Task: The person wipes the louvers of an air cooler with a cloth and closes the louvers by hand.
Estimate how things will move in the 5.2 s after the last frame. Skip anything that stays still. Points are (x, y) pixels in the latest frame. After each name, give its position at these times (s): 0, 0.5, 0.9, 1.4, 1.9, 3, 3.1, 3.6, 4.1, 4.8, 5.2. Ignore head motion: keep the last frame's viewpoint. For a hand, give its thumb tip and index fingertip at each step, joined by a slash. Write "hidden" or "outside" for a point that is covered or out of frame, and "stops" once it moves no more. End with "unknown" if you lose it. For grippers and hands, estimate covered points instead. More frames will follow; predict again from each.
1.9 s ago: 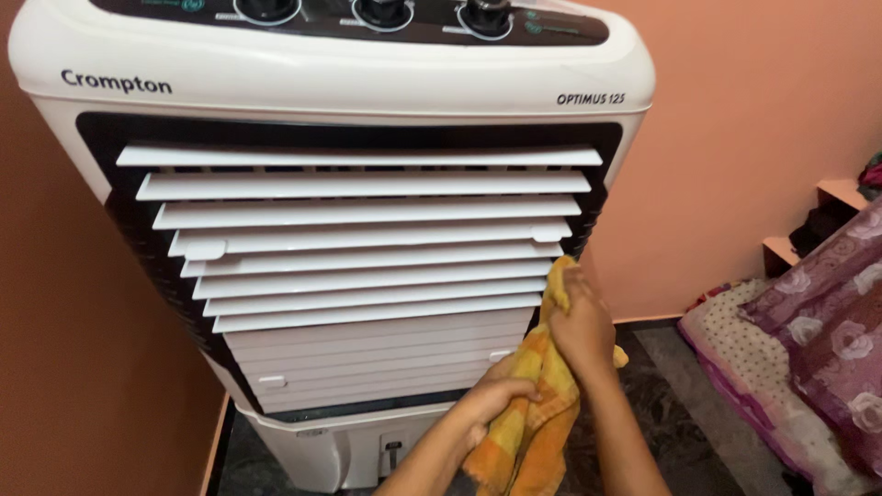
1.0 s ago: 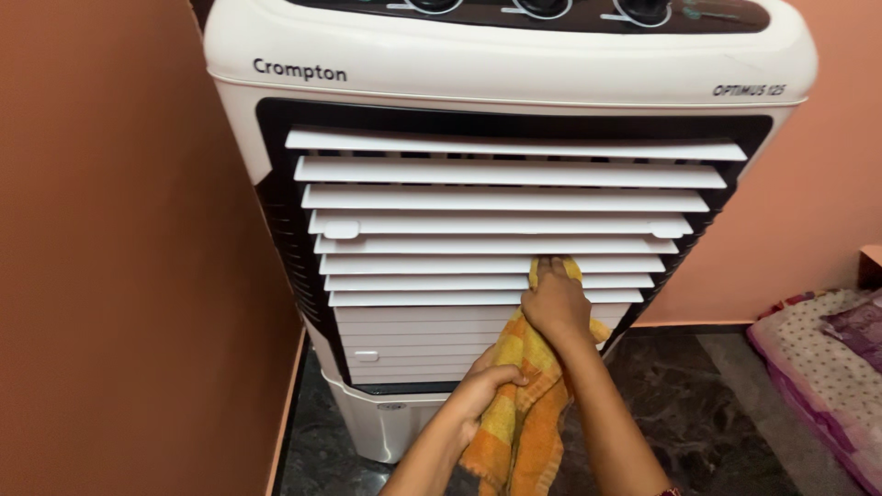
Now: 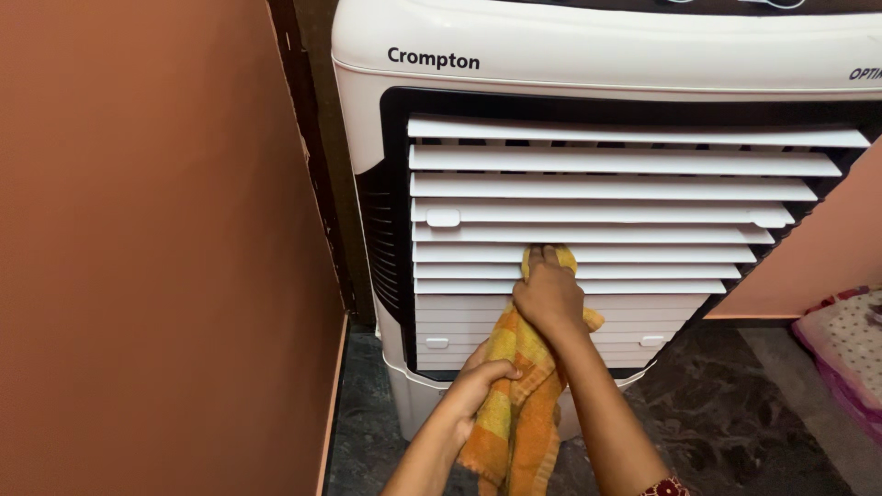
yellow and orange checked cloth: (525, 372) (482, 375) (447, 375) (450, 371) (490, 367) (545, 378) (538, 379) (580, 378) (640, 380) (671, 380) (692, 367)
left hand: (516, 372)/(510, 339) (478, 379)/(479, 348) (444, 381)/(447, 350) (452, 378)/(453, 342) (486, 377)/(486, 339) (550, 388)/(545, 349) (545, 381)/(540, 348) (587, 387)/(580, 352) (643, 391)/(634, 357) (676, 389)/(665, 351) (686, 388)/(667, 346)
right hand: (522, 285)/(537, 247) (464, 288)/(457, 248) (435, 299)/(419, 257) (438, 292)/(422, 249) (478, 293)/(463, 252) (538, 298)/(523, 258) (517, 296)/(499, 257) (569, 300)/(549, 261) (628, 301)/(620, 262) (654, 300)/(640, 262) (791, 344)/(713, 332)

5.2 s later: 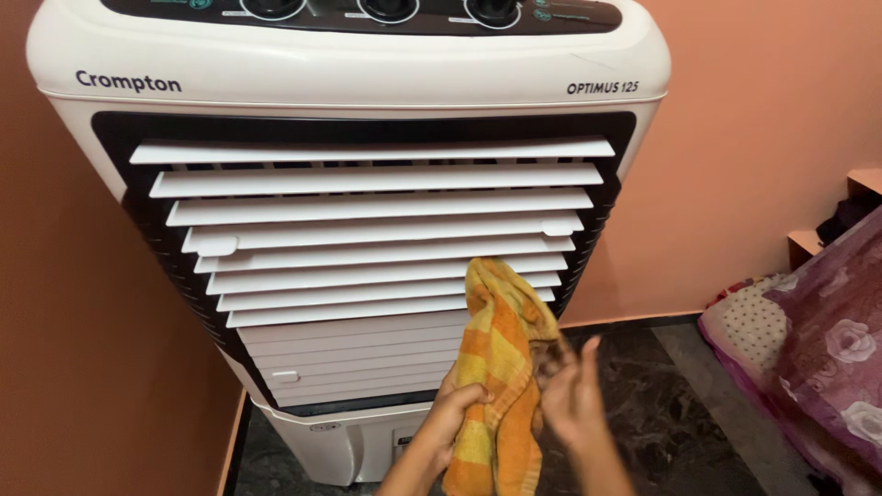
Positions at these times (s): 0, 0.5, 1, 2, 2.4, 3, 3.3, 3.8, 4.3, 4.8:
yellow and orange checked cloth: (502, 372) (497, 358) (525, 368) (541, 361) (496, 367) (365, 375) (317, 372) (239, 377) (275, 382) (319, 380)
left hand: (487, 394)/(488, 353) (495, 374)/(438, 337) (556, 297)/(521, 261) (561, 295)/(558, 260) (515, 295)/(513, 261) (376, 303)/(379, 269) (325, 304)/(329, 267) (229, 316)/(229, 286) (267, 326)/(270, 303) (300, 308)/(284, 288)
right hand: (594, 341)/(549, 335) (513, 368)/(509, 341) (534, 357)/(547, 324) (546, 347)/(555, 319) (502, 350)/(515, 318) (364, 363)/(394, 329) (316, 362)/(349, 326) (237, 391)/(285, 348) (280, 382)/(318, 344) (321, 352)/(345, 313)

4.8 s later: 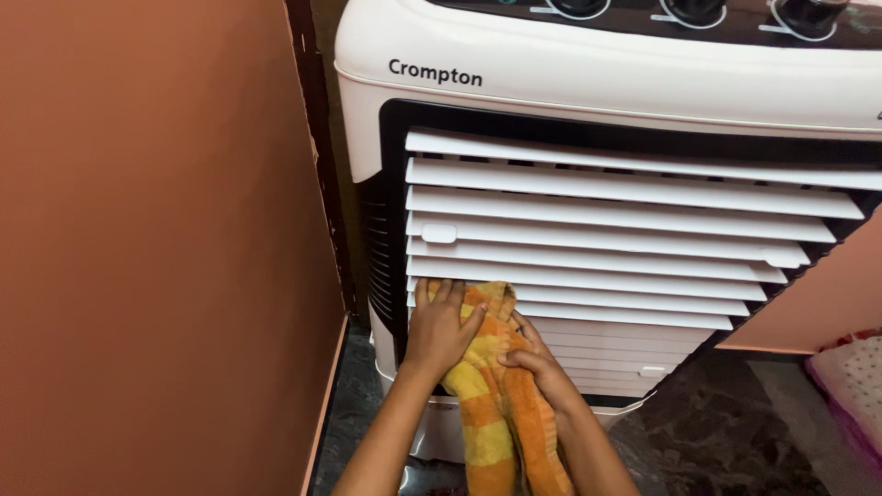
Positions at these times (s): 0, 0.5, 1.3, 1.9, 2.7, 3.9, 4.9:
yellow and orange checked cloth: (492, 383) (513, 373) (580, 389) (687, 413) (775, 430) (742, 406) (720, 408)
left hand: (482, 307)/(456, 282) (471, 303)/(446, 276) (571, 326)/(521, 294) (685, 350)/(626, 302) (805, 375)/(769, 322) (727, 326)/(741, 305) (714, 319)/(725, 302)
right hand: (502, 356)/(509, 315) (508, 330)/(511, 300) (595, 353)/(590, 326) (708, 378)/(691, 351) (817, 414)/(801, 385) (780, 389)/(761, 365) (744, 404)/(760, 380)

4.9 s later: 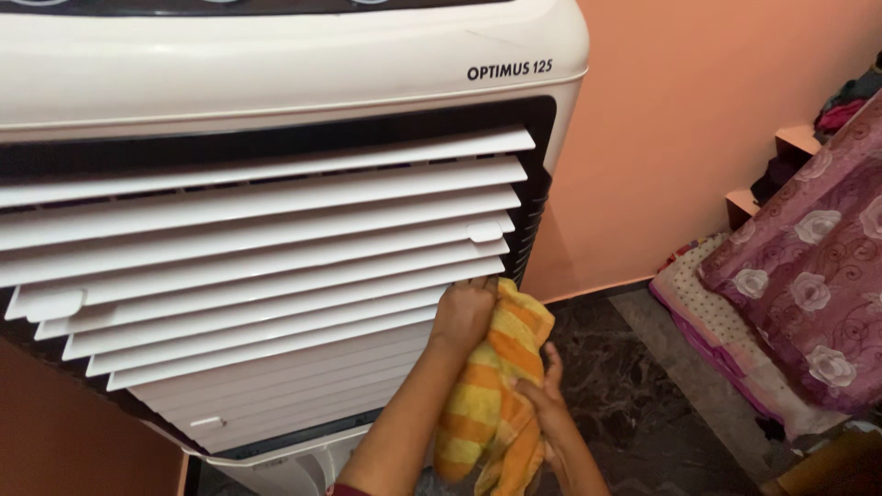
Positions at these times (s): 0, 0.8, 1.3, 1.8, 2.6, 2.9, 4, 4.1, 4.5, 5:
yellow and orange checked cloth: (499, 386) (490, 398) (496, 401) (505, 387) (501, 360) (501, 362) (501, 367) (501, 366) (494, 364) (420, 380)
left hand: (481, 297)/(490, 276) (482, 297)/(490, 278) (483, 294)/(491, 274) (467, 329)/(446, 306) (482, 330)/(487, 330) (476, 329)/(471, 322) (502, 314)/(487, 283) (494, 309)/(488, 285) (466, 313)/(479, 290) (386, 329)/(396, 306)
right hand: (512, 378)/(539, 344) (513, 385)/(493, 365) (523, 411)/(500, 362) (543, 394)/(517, 353) (586, 384)/(528, 361) (550, 371)/(520, 354) (518, 356)/(516, 340) (514, 359)/(516, 338) (511, 359)/(509, 344) (437, 376)/(435, 359)

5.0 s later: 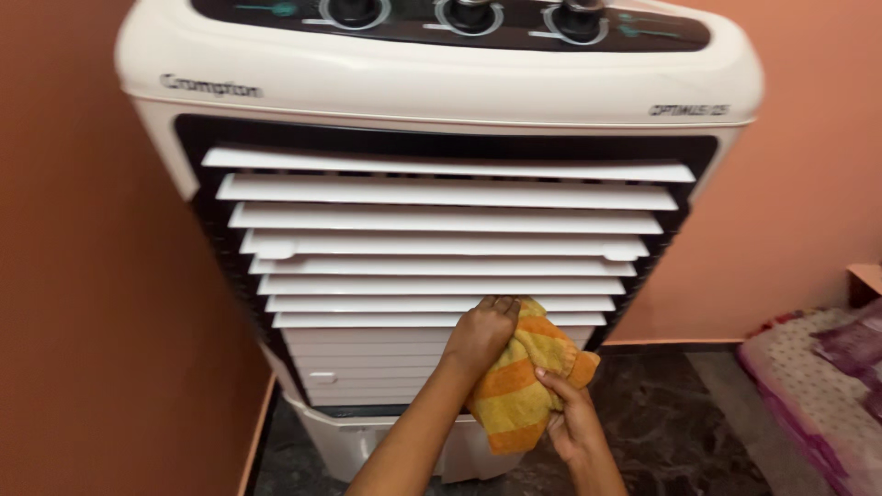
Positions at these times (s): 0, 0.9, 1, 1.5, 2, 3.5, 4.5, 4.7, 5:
yellow and orange checked cloth: (525, 373) (372, 364) (360, 365) (290, 389) (320, 390) (332, 378) (362, 387) (351, 393) (366, 386)
left hand: (500, 321)/(511, 302) (343, 319)/(357, 296) (332, 319)/(346, 298) (253, 337)/(261, 318) (274, 342)/(279, 335) (279, 331)/(269, 319) (311, 324)/(319, 317) (296, 333)/(300, 323) (309, 315)/(299, 313)
right hand: (544, 372)/(537, 358) (385, 360)/(382, 358) (373, 360)/(371, 358) (309, 387)/(323, 376) (343, 383)/(346, 378) (365, 382)/(364, 375) (390, 405)/(411, 383) (382, 410)/(400, 385) (397, 387)/(398, 378)

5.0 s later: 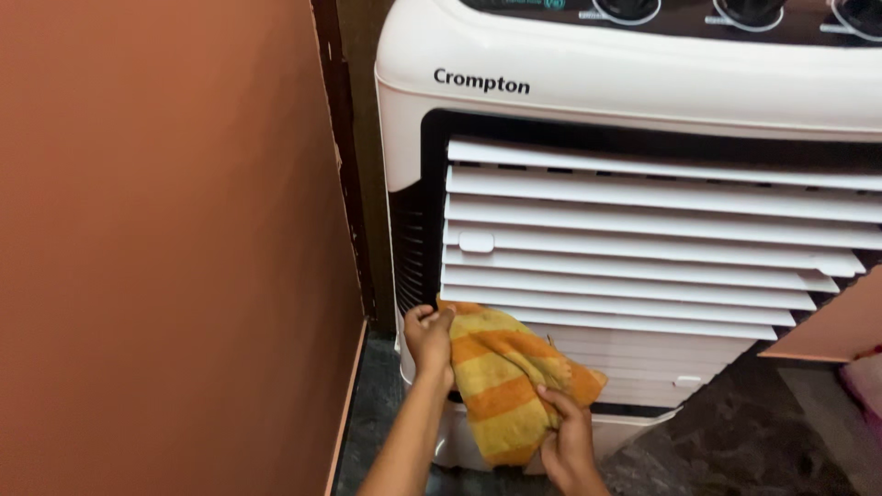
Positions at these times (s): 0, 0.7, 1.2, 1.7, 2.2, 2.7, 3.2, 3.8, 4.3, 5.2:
yellow and orange checked cloth: (510, 380) (512, 374) (518, 379) (535, 388) (573, 384) (608, 385) (643, 372) (676, 370) (696, 379) (772, 395)
left hand: (450, 305)/(434, 301) (498, 355)/(471, 305) (512, 345)/(471, 300) (528, 345)/(486, 304) (563, 345)/(519, 306) (594, 346)/(545, 312) (623, 343)/(563, 308) (663, 347)/(598, 302) (687, 353)/(625, 309) (761, 367)/(701, 315)
right hand: (546, 383)/(537, 373) (549, 379)/(539, 366) (547, 375)/(535, 365) (564, 380)/(553, 374) (604, 379)/(590, 366) (643, 378)/(627, 364) (675, 368)/(662, 359) (712, 364)/(695, 355) (730, 373)/(720, 367) (817, 400)/(799, 390)

